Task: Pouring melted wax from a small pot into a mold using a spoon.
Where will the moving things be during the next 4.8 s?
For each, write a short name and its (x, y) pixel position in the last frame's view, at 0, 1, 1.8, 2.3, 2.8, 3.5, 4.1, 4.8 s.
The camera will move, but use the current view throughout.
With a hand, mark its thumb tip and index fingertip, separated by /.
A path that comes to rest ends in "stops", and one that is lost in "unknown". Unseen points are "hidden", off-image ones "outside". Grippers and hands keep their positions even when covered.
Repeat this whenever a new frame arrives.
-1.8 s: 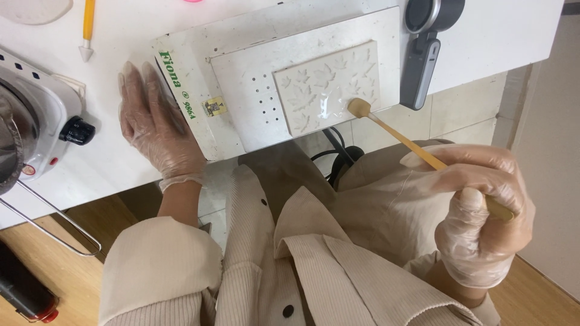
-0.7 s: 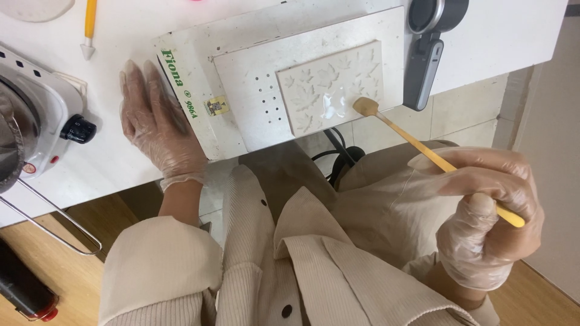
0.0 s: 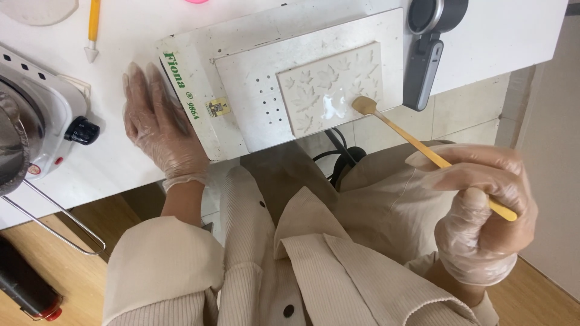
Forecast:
long gold spoon: (430, 155) (473, 105) outside outside (522, 86) (544, 197) (407, 168) (124, 127)
small steel melting pot: (11, 143) (11, 143) (11, 143) (11, 143) (11, 143) outside (197, 136) (84, 121)
left hand: (173, 103)/(155, 69) (174, 105)/(147, 68) (123, 106)/(91, 76) unknown
right hand: (469, 191)/(448, 185) (571, 142)/(498, 134) outside (515, 13)/outside outside/(546, 95) outside/(579, 220) (542, 211)/(465, 187) (449, 68)/(456, 38)

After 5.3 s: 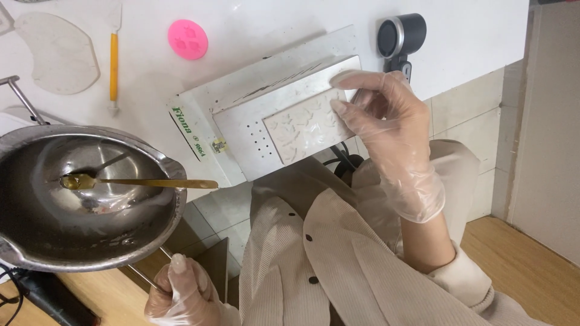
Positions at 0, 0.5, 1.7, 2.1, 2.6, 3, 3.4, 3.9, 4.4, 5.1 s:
small steel melting pot: (83, 197) (83, 195) (49, 250) (197, 300) outside (202, 320) (139, 295) (130, 294) (129, 287) (141, 275)
left hand: (177, 253)/(195, 296) (176, 252)/(195, 292) (177, 257)/(196, 290) (246, 254)/(253, 278) (257, 262)/(262, 281) (249, 259)/(257, 279) (215, 256)/(227, 281) (211, 256)/(221, 290) (213, 252)/(223, 283) (214, 247)/(225, 274)
right hand: (333, 109)/(338, 85) (339, 106)/(340, 87) (339, 109)/(343, 95) (273, 188)/(251, 188) (312, 214)/(277, 205) (319, 183)/(296, 164) (346, 92)/(347, 53) (327, 103)/(328, 58) (331, 106)/(331, 63) (330, 103)/(329, 65)

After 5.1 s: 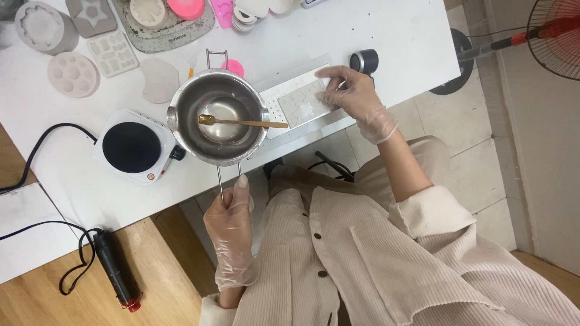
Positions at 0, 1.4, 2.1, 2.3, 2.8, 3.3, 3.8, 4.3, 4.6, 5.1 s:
long gold spoon: (243, 122) (243, 122) (243, 122) (243, 122) (243, 122) (303, 105) (296, 108) (310, 101) (321, 103) (319, 92)
small steel melting pot: (218, 117) (260, 105) (287, 101) (288, 104) (290, 104) (280, 93) (276, 105) (277, 120) (266, 117) (276, 109)
left hand: (243, 180)/(248, 206) (270, 172)/(271, 192) (291, 169)/(291, 182) (292, 169)/(293, 187) (294, 169)/(294, 190) (288, 165)/(290, 181) (291, 171)/(293, 194) (292, 177)/(288, 199) (283, 174)/(278, 196) (288, 166)/(284, 184)
right hand: (319, 98)/(317, 76) (318, 91)/(317, 66) (310, 103)/(310, 93) (305, 106)/(308, 92) (308, 103)/(309, 92) (337, 120)/(363, 71) (316, 137)/(331, 109) (346, 123)/(334, 118) (355, 120)/(345, 117) (354, 101)/(338, 106)

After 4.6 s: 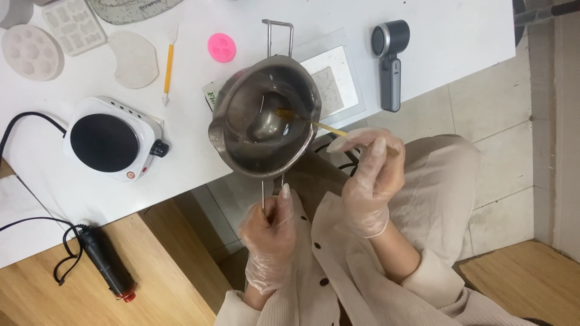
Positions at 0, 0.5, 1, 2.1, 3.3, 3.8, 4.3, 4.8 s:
long gold spoon: (336, 131) (333, 108) (352, 101) (374, 97) (335, 133) (348, 154) (380, 125) (377, 129)
small steel melting pot: (266, 118) (279, 106) (281, 97) (261, 92) (267, 95) (271, 98) (147, 122) (80, 164)
left hand: (285, 189)/(279, 214) (291, 181)/(286, 202) (291, 173)/(286, 195) (279, 167)/(275, 193) (283, 169)/(279, 193) (285, 176)/(281, 199) (203, 177)/(214, 203) (134, 193)/(150, 209)
right hand: (379, 144)/(366, 135) (380, 113)/(358, 115) (402, 105)/(376, 111) (422, 107)/(400, 108) (379, 111)/(357, 109) (390, 104)/(364, 108) (423, 87)/(396, 92) (411, 91)/(388, 94)

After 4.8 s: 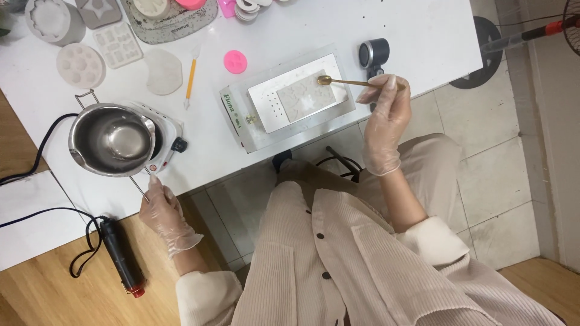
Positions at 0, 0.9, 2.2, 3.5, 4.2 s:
long gold spoon: (361, 83) (372, 72) (352, 78) (342, 94) (337, 96)
small steel melting pot: (112, 139) (114, 134) (145, 143) stops
left hand: (152, 176)/(165, 191) (152, 166)/(164, 171) (222, 158)/(207, 152) (226, 135)/(212, 115) (224, 135)/(213, 114)
right hand: (392, 79)/(374, 84) (410, 65)/(388, 72) (378, 73)/(363, 78) (352, 111)/(365, 94) (338, 108)/(351, 101)

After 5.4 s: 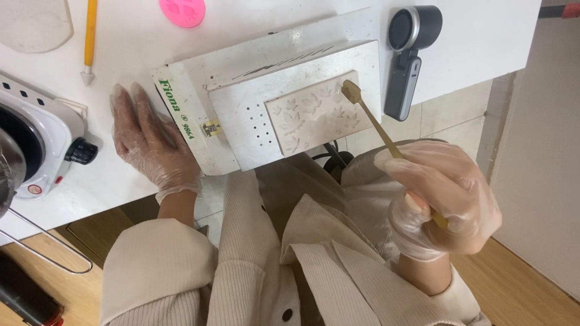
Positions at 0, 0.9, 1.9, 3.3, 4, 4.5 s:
long gold spoon: (392, 149) (387, 144) (432, 124) (437, 127) (438, 132) (431, 131)
right hand: (397, 190)/(404, 162) (392, 181)/(404, 153) (493, 171)/(481, 136) (506, 155)/(474, 148) (507, 167)/(483, 158) (509, 164)/(489, 152)

